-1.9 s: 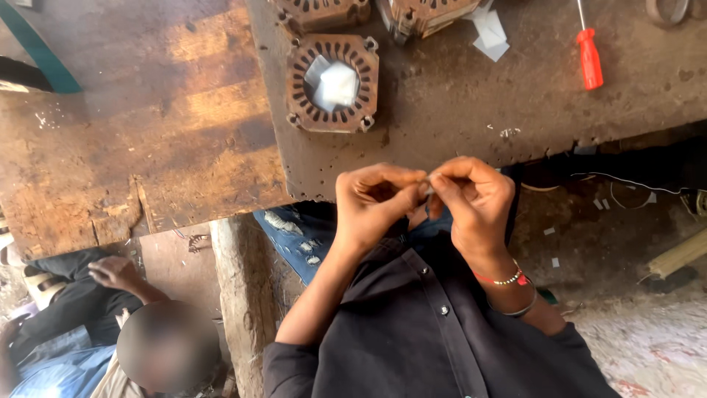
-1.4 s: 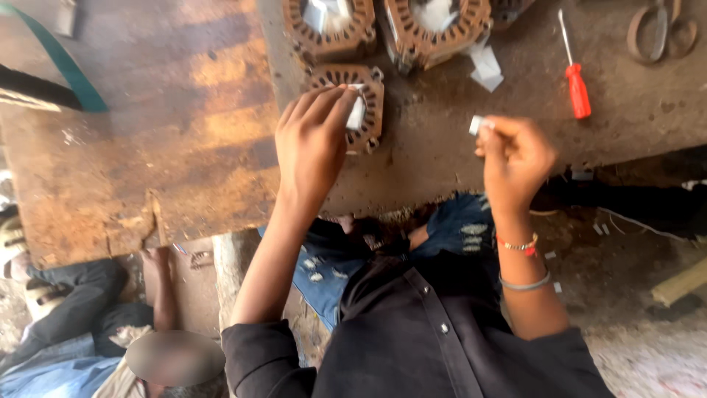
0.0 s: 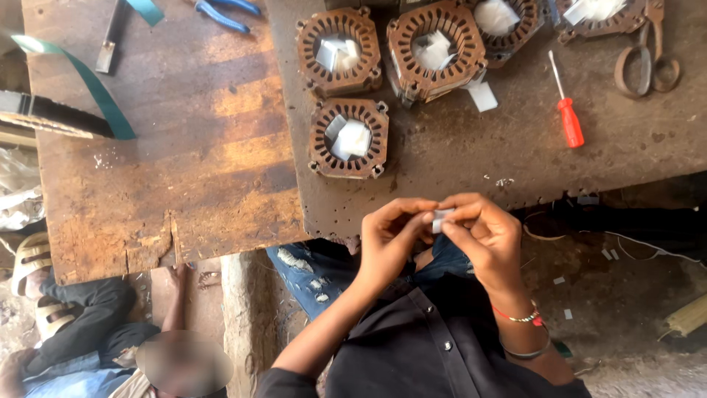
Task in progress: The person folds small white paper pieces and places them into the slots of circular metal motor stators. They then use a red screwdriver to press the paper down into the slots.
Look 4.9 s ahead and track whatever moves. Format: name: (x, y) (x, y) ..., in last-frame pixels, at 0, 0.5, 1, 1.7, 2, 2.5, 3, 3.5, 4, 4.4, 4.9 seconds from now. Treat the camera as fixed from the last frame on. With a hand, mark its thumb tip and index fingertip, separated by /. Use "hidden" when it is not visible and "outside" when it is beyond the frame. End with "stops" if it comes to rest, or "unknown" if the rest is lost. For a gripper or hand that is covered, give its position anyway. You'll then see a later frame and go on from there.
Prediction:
small folded white template strip: (441, 226) (442, 222) (445, 220) (446, 221) (445, 224) (433, 224) (437, 229) (489, 168) (498, 166) (503, 171) (443, 224)
small white paper piece: (441, 218) (443, 216) (446, 215) (441, 222) (438, 223) (428, 222) (432, 230) (390, 159) hidden hidden hidden
small white paper piece: hidden hidden hidden hidden hidden hidden hidden hidden hidden (458, 130) (437, 219)
small white paper piece: hidden hidden hidden hidden hidden hidden hidden hidden hidden (464, 138) (431, 183)
left hand: (430, 217)/(434, 205) (431, 220)/(435, 206) (432, 225)/(436, 207) (427, 227)/(427, 215) (427, 227)/(425, 217) (418, 228)/(417, 220) (424, 234)/(423, 228) (365, 176)/(373, 176) (413, 163)/(432, 137) (468, 183)/(474, 133) (417, 222)/(425, 206)
right hand: (446, 222)/(447, 217) (452, 219)/(449, 207) (452, 216)/(450, 204) (453, 225)/(445, 218) (458, 221)/(445, 219) (437, 219)/(435, 219) (443, 225)/(440, 226) (495, 166)/(496, 166) (508, 167)/(509, 162) (514, 171)/(514, 168) (452, 229)/(455, 222)

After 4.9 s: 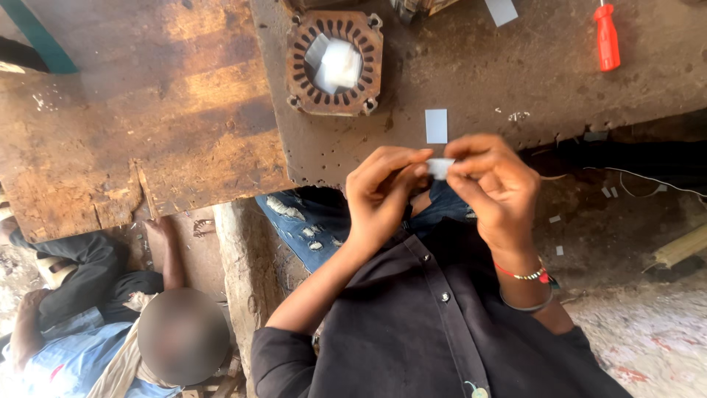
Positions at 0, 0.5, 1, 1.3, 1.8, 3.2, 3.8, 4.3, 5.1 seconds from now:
small folded white template strip: (446, 172) (445, 178) (445, 187) (445, 185) (452, 182) (451, 181) (444, 168) (501, 87) (435, 165)
small white paper piece: (440, 167) (442, 173) (440, 188) (441, 184) (449, 179) (445, 181) (439, 167) (344, 48) hidden
small white paper piece: (436, 126) (436, 126) (436, 126) (436, 126) (436, 126) (436, 126) (436, 126) (436, 126) (437, 155)
left hand: (416, 171)/(426, 153) (426, 180)/(430, 161) (427, 192)/(433, 171) (430, 191)/(434, 173) (431, 185)/(436, 165) (427, 183)/(425, 172) (422, 171)/(423, 159) (337, 59)/(347, 55) (419, 161)/(419, 145)
right hand: (457, 178)/(460, 171) (452, 172)/(455, 162) (454, 176)/(455, 174) (454, 180)/(453, 176) (460, 175)/(456, 169) (475, 175)/(448, 171) (444, 170)/(442, 157) (510, 83)/(514, 85) (445, 165)/(452, 159)

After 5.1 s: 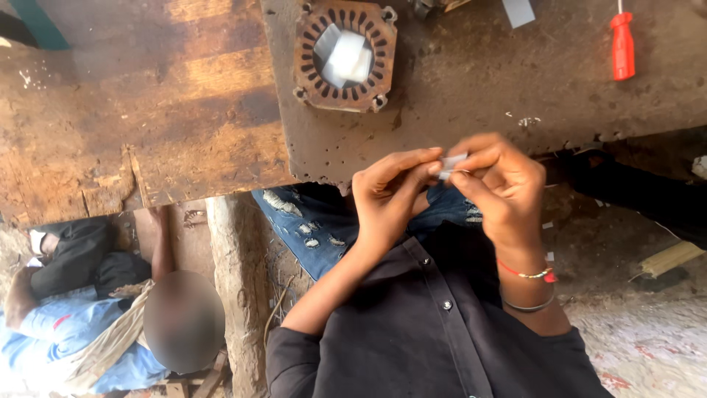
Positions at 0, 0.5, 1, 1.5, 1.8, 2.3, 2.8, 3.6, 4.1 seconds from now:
small folded white template strip: (449, 174) (464, 186) (460, 187) (464, 187) (459, 185) (506, 115) (561, 96) (473, 170) (465, 177)
small white paper piece: (452, 164) (466, 181) (455, 187) (456, 187) (454, 186) (426, 103) hidden hidden hidden
small white paper piece: (518, 11) (518, 11) (518, 11) (518, 11) (518, 11) (518, 11) (518, 11) (457, 168) (458, 172)
left hand: (431, 167)/(433, 150) (445, 188)/(450, 169) (440, 189)/(449, 167) (437, 191)/(438, 177) (439, 190)/(441, 178) (386, 122)/(393, 123) (418, 98)/(466, 54) (442, 171)/(447, 147) (446, 185)/(450, 166)
right hand: (459, 174)/(467, 169) (469, 182)/(470, 170) (472, 182)/(474, 176) (474, 190)/(461, 174) (468, 185)/(463, 178) (519, 116)/(516, 120) (564, 99)/(572, 93) (493, 165)/(498, 159) (471, 177)/(475, 163)

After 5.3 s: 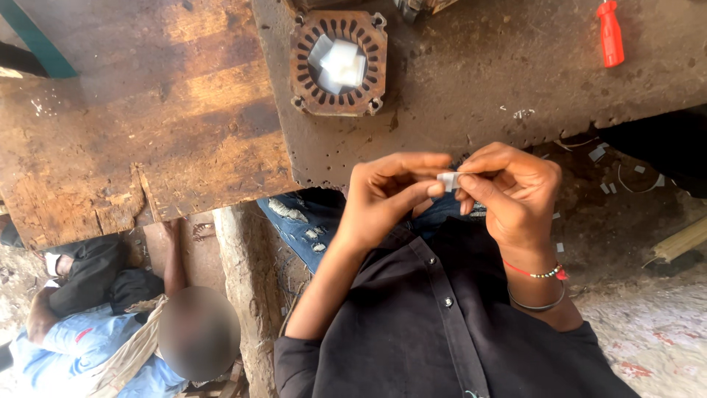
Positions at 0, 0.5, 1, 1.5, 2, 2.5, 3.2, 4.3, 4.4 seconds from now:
small folded white template strip: (453, 181) (455, 188) (448, 176) (489, 99) (522, 110) (519, 109) (445, 179) (451, 187) (450, 187)
small white paper piece: (447, 181) (448, 188) (442, 177) (344, 74) hidden hidden hidden hidden hidden
small white paper piece: hidden hidden hidden hidden hidden (472, 58) (431, 169) (445, 189) (445, 187)
small white paper piece: hidden hidden hidden hidden hidden (483, 64) (462, 63) stops
left hand: (435, 189)/(442, 161) (429, 192)/(427, 179) (433, 185)/(432, 174) (314, 65)/(335, 58) (469, 70)/(504, 4) (455, 120)/(492, 67) (417, 170)/(426, 146) (432, 192)/(438, 165) (435, 195)/(439, 172)
right hand: (463, 175)/(464, 171) (478, 188)/(452, 183) (453, 175)/(446, 169) (509, 90)/(508, 89) (541, 108)/(540, 104) (535, 108)/(537, 105) (458, 178)/(464, 170) stops

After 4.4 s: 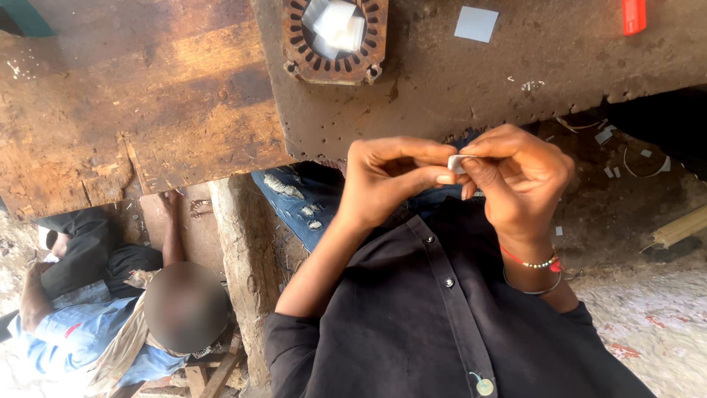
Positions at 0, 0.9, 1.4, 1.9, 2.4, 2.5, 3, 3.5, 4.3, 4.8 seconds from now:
small folded white template strip: (460, 164) (465, 154) (531, 81) (533, 77) (479, 136) (457, 149) (462, 155) (462, 158) (462, 162) (458, 153)
small white paper piece: (454, 164) (458, 158) (365, 20) hidden hidden hidden hidden hidden hidden hidden
small white paper piece: (476, 24) (476, 24) (476, 24) (485, 27) (456, 138) (459, 132) (464, 144) (467, 146) (456, 161) (458, 153)
left hand: (443, 172)/(448, 148) (445, 165)/(447, 151) (336, 42)/(358, 27) (470, 78)/(484, 26) (434, 159)/(444, 127) (446, 148)/(448, 114) (448, 157)/(451, 135) (447, 159)/(452, 139) (439, 162)/(440, 148) (442, 167)/(446, 152)
right hand: (465, 153)/(470, 149) (467, 148)/(465, 150) (540, 85)/(552, 78) (540, 81)/(549, 77) (495, 129)/(504, 129) (469, 155)/(478, 149) (471, 147)/(476, 129) (468, 145)/(472, 126) (472, 162)/(457, 153) (465, 150)/(457, 150)

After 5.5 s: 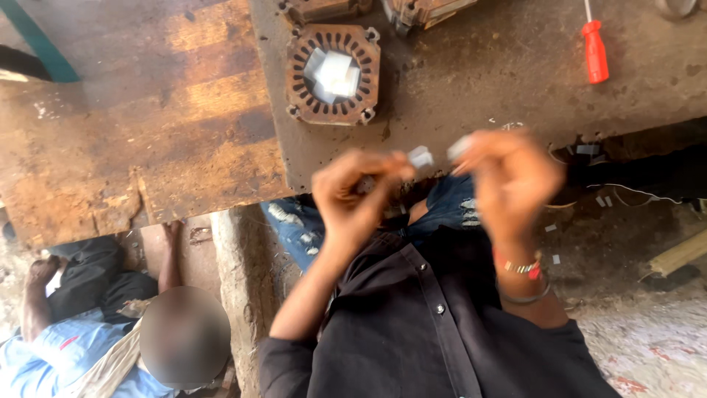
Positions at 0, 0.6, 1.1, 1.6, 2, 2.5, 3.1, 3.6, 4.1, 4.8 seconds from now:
small folded white template strip: (460, 148) (527, 95) (525, 96) (525, 97) (511, 92) (514, 99) (493, 17) (495, 17) (496, 12) (514, 86)
left hand: (400, 169)/(399, 166) (362, 79)/(345, 61) (320, 89)/(323, 51) (366, 70)/(348, 63) (371, 71)/(355, 73) (376, 74)/(353, 73) (377, 72)/(355, 87) (379, 72)/(355, 82) (378, 70)/(352, 82) (378, 72)/(352, 98)
right hand: (477, 145)/(471, 147) (531, 96)/(537, 89) (530, 95)/(535, 91) (528, 96)/(535, 93) (517, 93)/(519, 91) (515, 95)/(516, 95) (497, 4)/(504, 7) (494, 12)/(505, 15) (490, 8)/(496, 10) (511, 85)/(515, 72)

